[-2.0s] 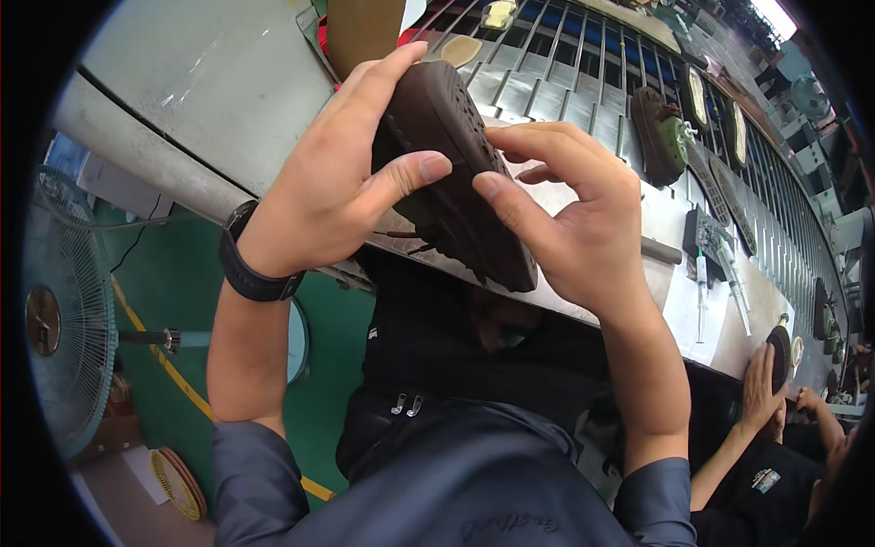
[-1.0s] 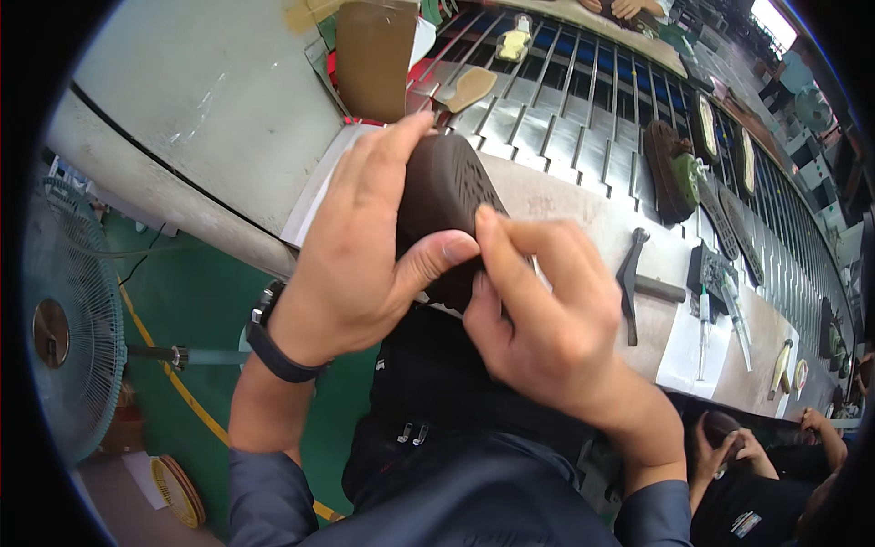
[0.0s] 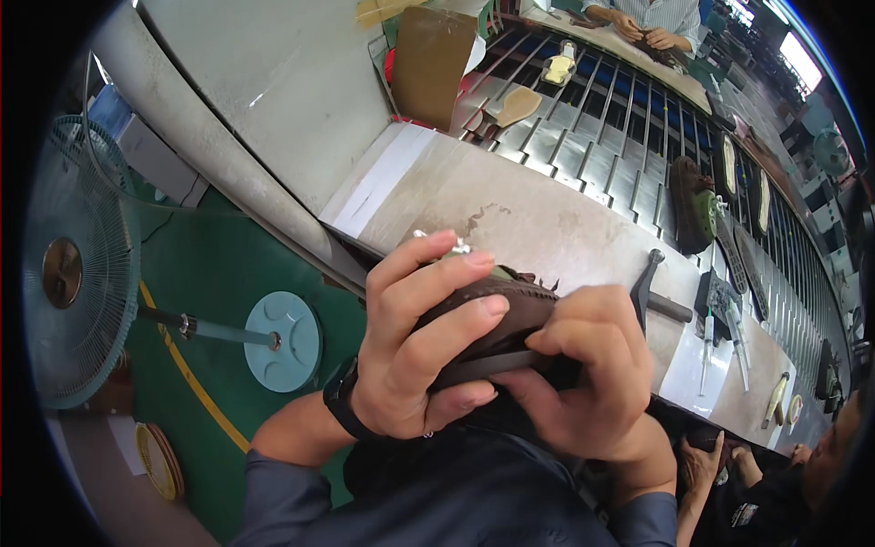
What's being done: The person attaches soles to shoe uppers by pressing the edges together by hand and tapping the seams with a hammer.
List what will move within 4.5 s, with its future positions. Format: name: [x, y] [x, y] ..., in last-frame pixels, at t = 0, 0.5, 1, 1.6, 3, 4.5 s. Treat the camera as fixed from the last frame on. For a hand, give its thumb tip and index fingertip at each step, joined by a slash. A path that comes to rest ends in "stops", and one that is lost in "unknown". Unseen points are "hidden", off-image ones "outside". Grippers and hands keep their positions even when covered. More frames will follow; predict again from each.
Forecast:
brown moccasin shoe with sole on a green last: [492, 325] [507, 300] [488, 309] [530, 302] [564, 299] [584, 305]
left hand: [495, 395]/[496, 293] [514, 374]/[519, 285] [458, 345]/[459, 306] [491, 338]/[494, 286] [532, 344]/[525, 305] [586, 315]/[607, 245]
right hand: [501, 363]/[536, 326] [506, 352]/[553, 312] [479, 368]/[525, 312] [548, 332]/[553, 298] [623, 270]/[649, 242] [624, 274]/[634, 269]

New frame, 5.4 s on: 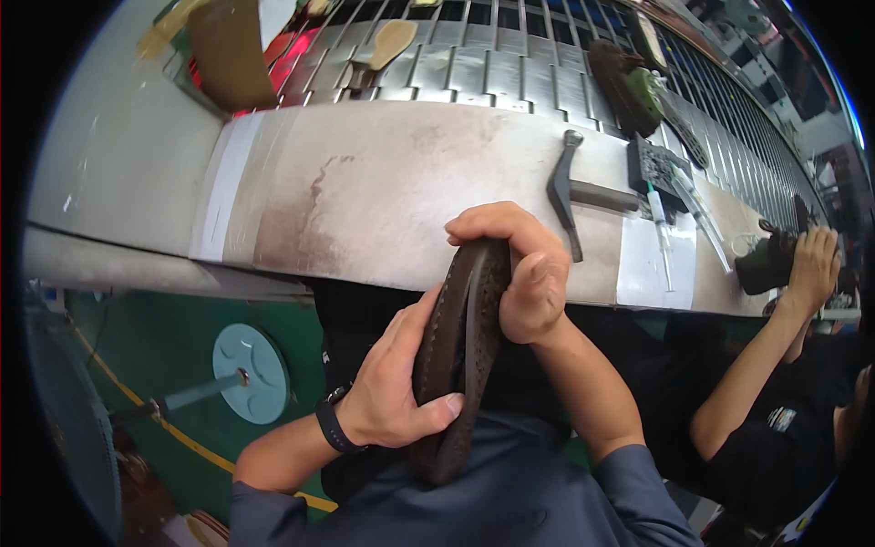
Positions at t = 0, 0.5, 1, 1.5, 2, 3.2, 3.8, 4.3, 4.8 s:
brown moccasin shoe with sole on a green last: [458, 349] [429, 349] [451, 320] [461, 330] [463, 337] [463, 342] [467, 348] [470, 338] [470, 241]
left hand: [458, 397]/[439, 281] [448, 383]/[430, 276] [470, 383]/[436, 276] [481, 386]/[435, 278] [481, 378]/[440, 273] [466, 405]/[438, 281] [470, 400]/[442, 278] [475, 406]/[446, 280] [478, 252]/[446, 146]
right hand: [528, 254]/[468, 223] [450, 294]/[451, 274] [526, 221]/[464, 229] [424, 221]/[454, 228] [507, 200]/[460, 244] [452, 297]/[450, 236] [465, 258]/[458, 229] [472, 245]/[455, 233] [481, 99]/[463, 108]

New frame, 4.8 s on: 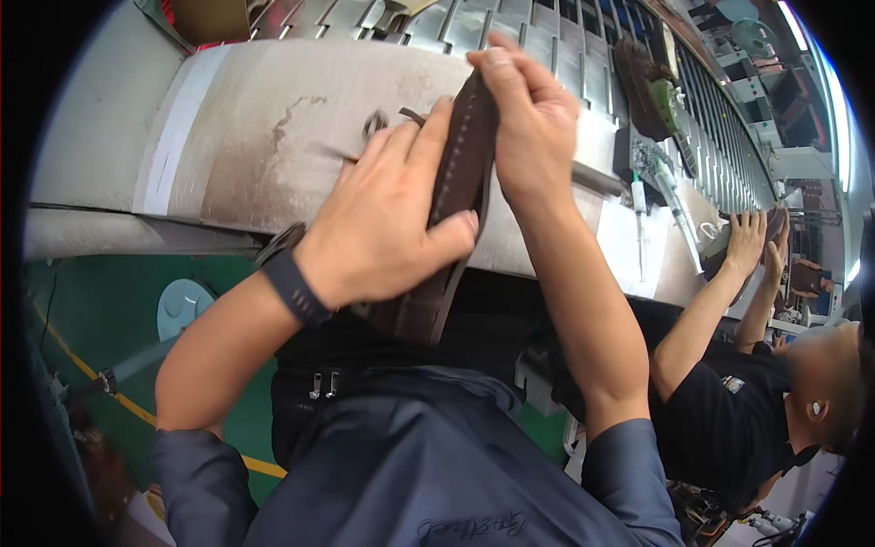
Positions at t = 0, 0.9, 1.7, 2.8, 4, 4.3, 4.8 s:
brown moccasin shoe with sole on a green last: [454, 205] [439, 206] [437, 197] [442, 192] [437, 202] [446, 188] [446, 176]
metal cobbler's hammer: [588, 175] [588, 175] [588, 175] [588, 175] [520, 370] [518, 358] [523, 318]
left hand: [462, 218]/[440, 98] [443, 186]/[423, 101] [445, 187]/[422, 105] [445, 188]/[422, 105] [442, 213]/[410, 127] [442, 216]/[419, 128] [445, 222]/[417, 132]
right hand: [493, 55]/[465, 61] [453, 96]/[448, 73] [486, 94]/[464, 76] [445, 251]/[476, 273] [487, 368]/[506, 314] [483, 350]/[480, 309] [495, 334]/[496, 289]

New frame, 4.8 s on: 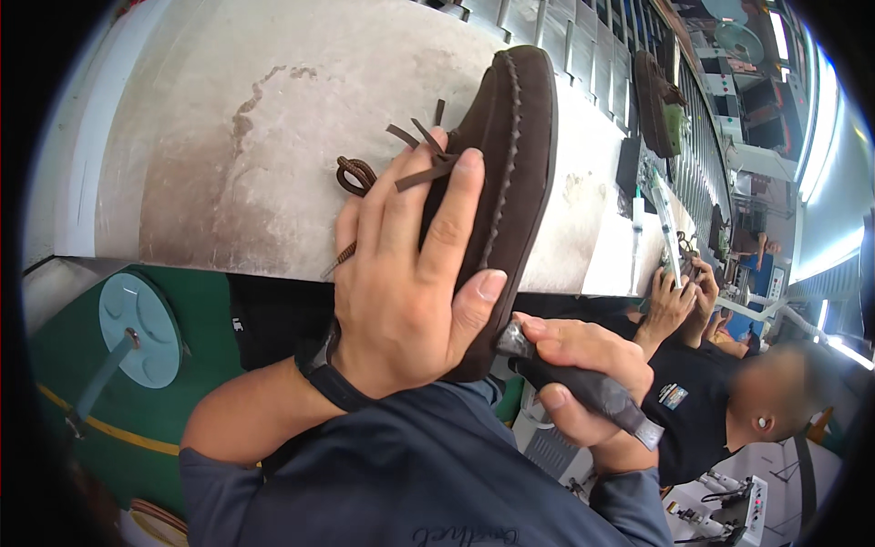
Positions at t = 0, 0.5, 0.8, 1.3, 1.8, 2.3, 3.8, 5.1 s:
metal cobbler's hammer: [577, 383] [594, 358] [629, 396] [611, 312] [647, 289] [686, 273] [714, 240] [623, 329]
left hand: [487, 267]/[460, 144] [514, 337]/[456, 142] [495, 317]/[460, 146] [503, 285]/[456, 93] [505, 278]/[474, 96] [525, 242]/[505, 70] [506, 229]/[512, 65] [539, 166]/[510, 67]
right hand: [534, 382]/[541, 343] [544, 355]/[551, 311] [533, 345]/[540, 310] [566, 305]/[571, 256] [580, 288]/[583, 238] [598, 263]/[602, 214] [642, 226]/[631, 183] [536, 313]/[546, 274]

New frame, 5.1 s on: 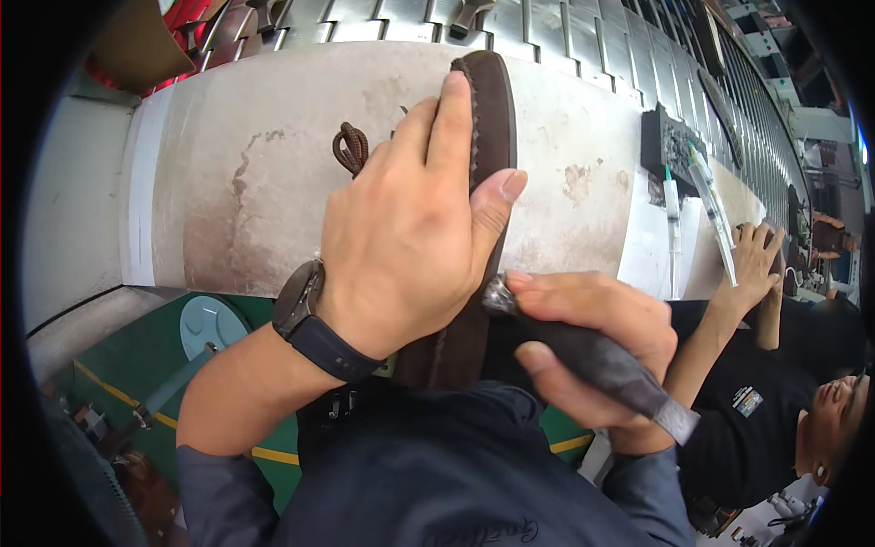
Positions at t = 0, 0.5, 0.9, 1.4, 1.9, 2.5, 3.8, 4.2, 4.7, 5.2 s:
brown moccasin shoe with sole on a green last: [468, 226] [450, 236] [469, 210] [456, 198] [464, 185] [439, 184] [519, 212] [555, 447] [417, 501] [382, 499]
metal cobbler's hammer: [591, 356] [627, 255] [618, 249] [634, 181] [636, 111] [608, 46] hidden hidden hidden outside
left hand: [500, 172]/[448, 77] [514, 223]/[424, 73] [500, 233]/[440, 80] [488, 233]/[429, 77] [485, 241]/[438, 75] [466, 238]/[413, 77] unknown
right hand: [518, 334]/[520, 290] [566, 249]/[562, 208] [558, 228]/[567, 181] [552, 188]/[544, 146] [560, 140]/[536, 104] [543, 59]/[531, 39] unknown

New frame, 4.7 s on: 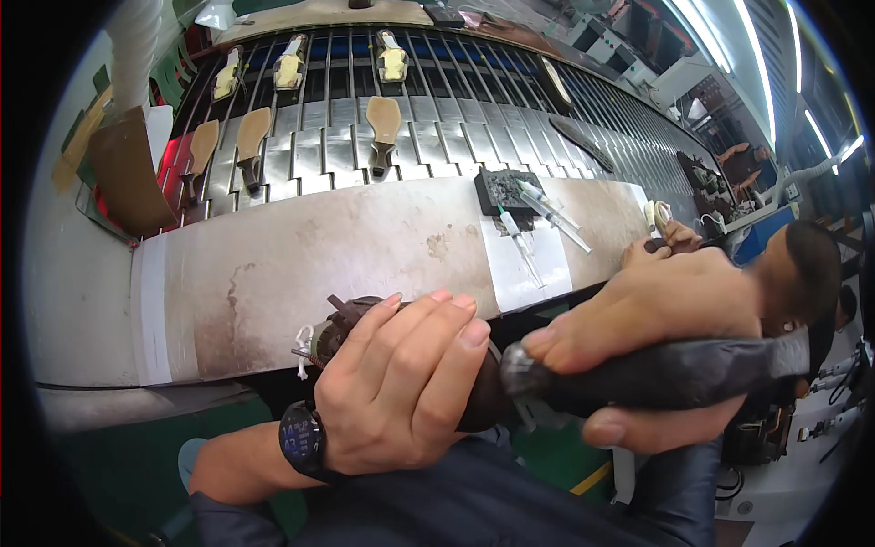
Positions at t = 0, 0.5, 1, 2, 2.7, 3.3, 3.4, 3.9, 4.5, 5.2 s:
brown moccasin shoe with sole on a green last: [417, 362] [403, 403] [352, 325] [351, 314] [353, 307] [358, 305] [360, 305] [363, 300] [361, 305] [352, 309]
metal cobbler's hammer: [656, 376] [617, 439] [472, 429] [449, 371] [450, 336] [455, 318] [449, 326] [439, 361] [494, 289] [464, 331]
left hand: [467, 367]/[469, 315] [450, 427]/[452, 433] [421, 376]/[361, 351] [379, 368]/[370, 362] [363, 356]/[365, 341] [375, 351]/[381, 329] [378, 353]/[384, 328] [385, 351]/[389, 330] [377, 368]/[388, 327] [358, 347]/[363, 316]
right hand: [606, 421]/[575, 342] [551, 494]/[523, 438] [436, 440]/[427, 406] [419, 388]/[398, 356] [430, 342]/[416, 323] [430, 328]/[410, 283] [427, 341]/[401, 296] [420, 341]/[390, 315] [430, 337]/[449, 250] [450, 353]/[431, 322]

